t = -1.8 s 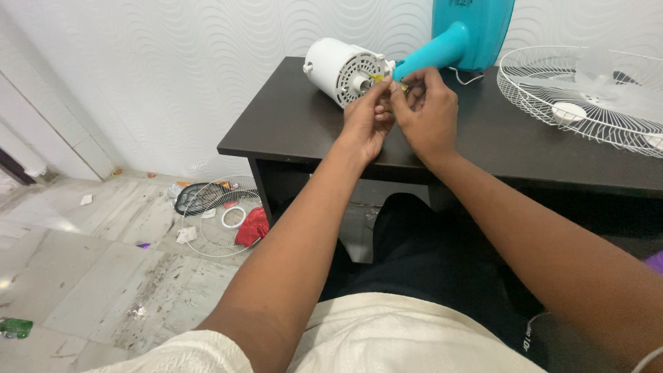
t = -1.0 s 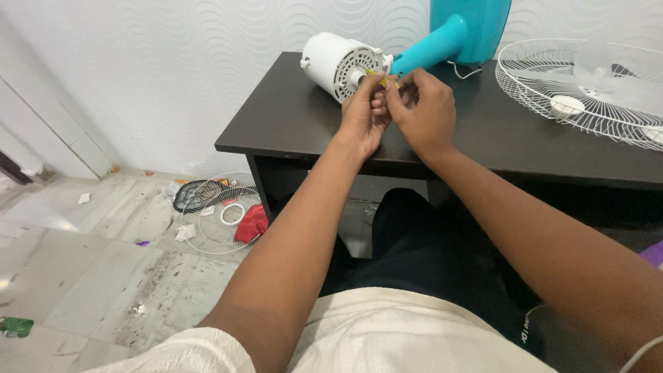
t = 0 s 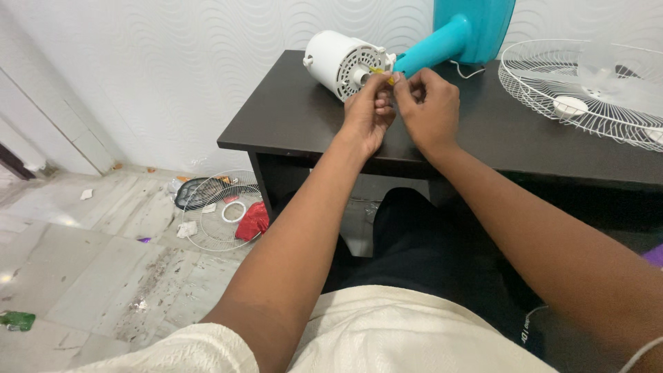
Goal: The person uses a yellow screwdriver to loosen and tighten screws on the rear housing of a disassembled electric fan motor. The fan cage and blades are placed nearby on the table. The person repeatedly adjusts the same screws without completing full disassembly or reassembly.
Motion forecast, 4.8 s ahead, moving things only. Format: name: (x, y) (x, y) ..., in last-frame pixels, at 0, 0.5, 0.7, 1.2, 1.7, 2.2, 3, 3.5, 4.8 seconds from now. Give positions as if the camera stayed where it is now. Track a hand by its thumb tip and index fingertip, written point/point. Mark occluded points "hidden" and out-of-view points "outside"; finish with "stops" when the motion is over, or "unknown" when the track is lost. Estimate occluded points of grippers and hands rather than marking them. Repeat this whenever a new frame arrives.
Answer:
right hand: (396, 75)/(409, 90) (396, 75)/(408, 91) (394, 80)/(409, 83) (397, 78)/(408, 80) (395, 79)/(406, 85) (396, 80)/(402, 85) (389, 88)/(400, 74) (389, 84)/(398, 70) (391, 86)/(396, 77)

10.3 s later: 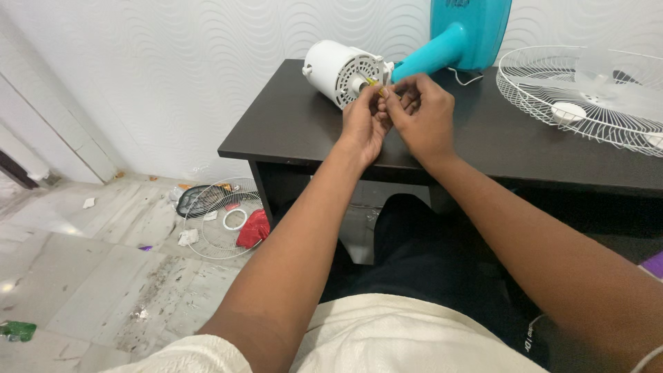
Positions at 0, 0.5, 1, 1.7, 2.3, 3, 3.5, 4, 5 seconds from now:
right hand: (387, 92)/(396, 91) (392, 101)/(392, 86) (391, 101)/(386, 90) (392, 95)/(396, 87) (395, 90)/(398, 88) (392, 88)/(397, 86) (391, 90)/(394, 88) (392, 90)/(396, 86) (400, 104)/(390, 84)

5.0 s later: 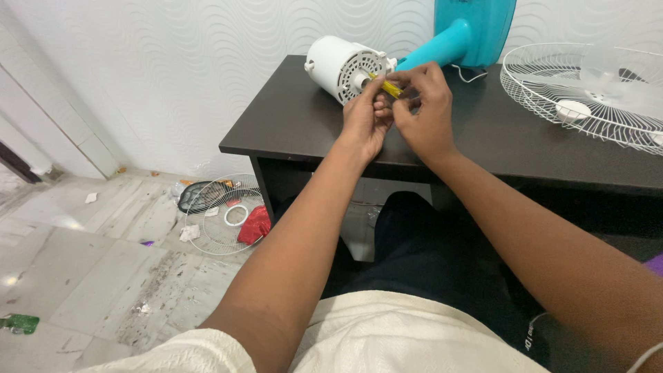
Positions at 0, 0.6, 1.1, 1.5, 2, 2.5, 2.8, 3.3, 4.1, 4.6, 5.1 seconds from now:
yellow screwdriver: (385, 86) (385, 84) (387, 80) (382, 81) (386, 83) (386, 83) (383, 85) (395, 83) (324, 60) stops
left hand: (380, 75)/(383, 84) (382, 75)/(385, 86) (380, 74)/(384, 84) (380, 78)/(393, 80) (383, 74)/(386, 83) (383, 76)/(392, 82) (381, 79)/(391, 83) (391, 75)/(392, 86) (342, 71)/(326, 79) (344, 77)/(326, 80) (344, 77)/(327, 83)
right hand: (404, 100)/(394, 78) (391, 95)/(387, 83) (396, 94)/(393, 87) (391, 87)/(402, 79) (392, 93)/(388, 84) (398, 97)/(390, 88) (390, 91)/(397, 85) (394, 92)/(399, 71) (363, 66)/(369, 58) (359, 66)/(365, 61) (356, 63)/(363, 59)

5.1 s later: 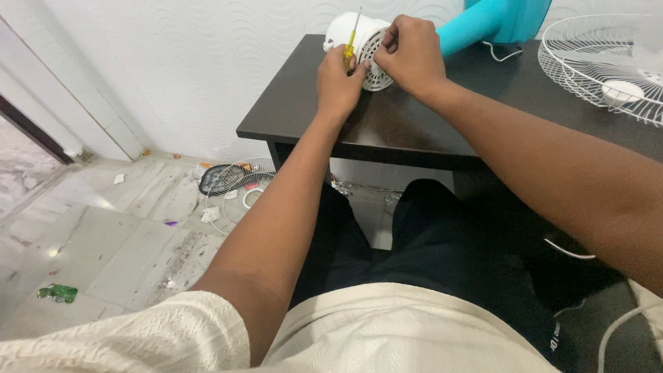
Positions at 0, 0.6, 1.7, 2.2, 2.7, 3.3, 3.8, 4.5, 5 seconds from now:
yellow screwdriver: (350, 47) (348, 27) (427, 8) (412, 13) (394, 9) (398, 25) (403, 42) (398, 41) (440, 55)
left hand: (367, 63)/(348, 69) (348, 29)/(359, 49) (365, 65)/(362, 30) (360, 66)/(364, 31) (360, 66)/(364, 31) (362, 67)/(365, 33) (364, 66)/(365, 34) (365, 68)/(367, 35) (400, 73)/(408, 51)
right hand: (381, 47)/(388, 43) (382, 56)/(381, 45) outside outside/(434, 4) outside/(426, 2) (406, 7)/(408, 14) (383, 52)/(395, 45) (387, 48)/(400, 51) (425, 63)/(440, 60)

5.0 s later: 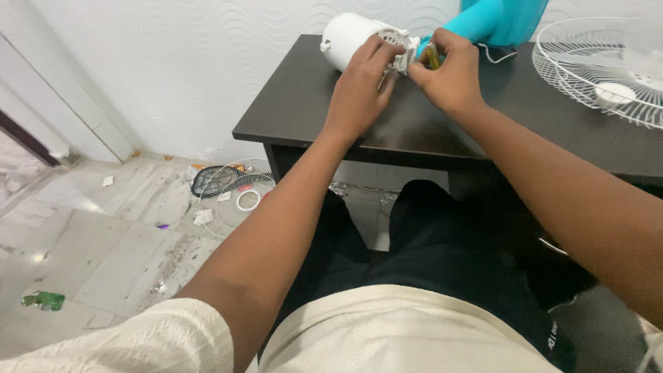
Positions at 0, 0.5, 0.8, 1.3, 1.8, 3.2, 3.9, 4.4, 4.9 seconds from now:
yellow screwdriver: (431, 56) (537, 49) (632, 24) (577, 119) outside (550, 93) (644, 38) (588, 56) (585, 63)
left hand: (392, 75)/(400, 52) (428, 82)/(436, 66) (433, 93)/(447, 74) (509, 136)/(510, 122) (509, 135)/(511, 120) (532, 103)/(532, 92) (533, 98)/(532, 88) stops
right hand: (417, 64)/(431, 61) (514, 59)/(514, 59) (590, 44)/(593, 39) (564, 125)/(567, 118) (655, 137)/(657, 130) (550, 112)/(557, 97) (611, 60)/(615, 54) (583, 71)/(586, 54) (576, 78)/(585, 62)

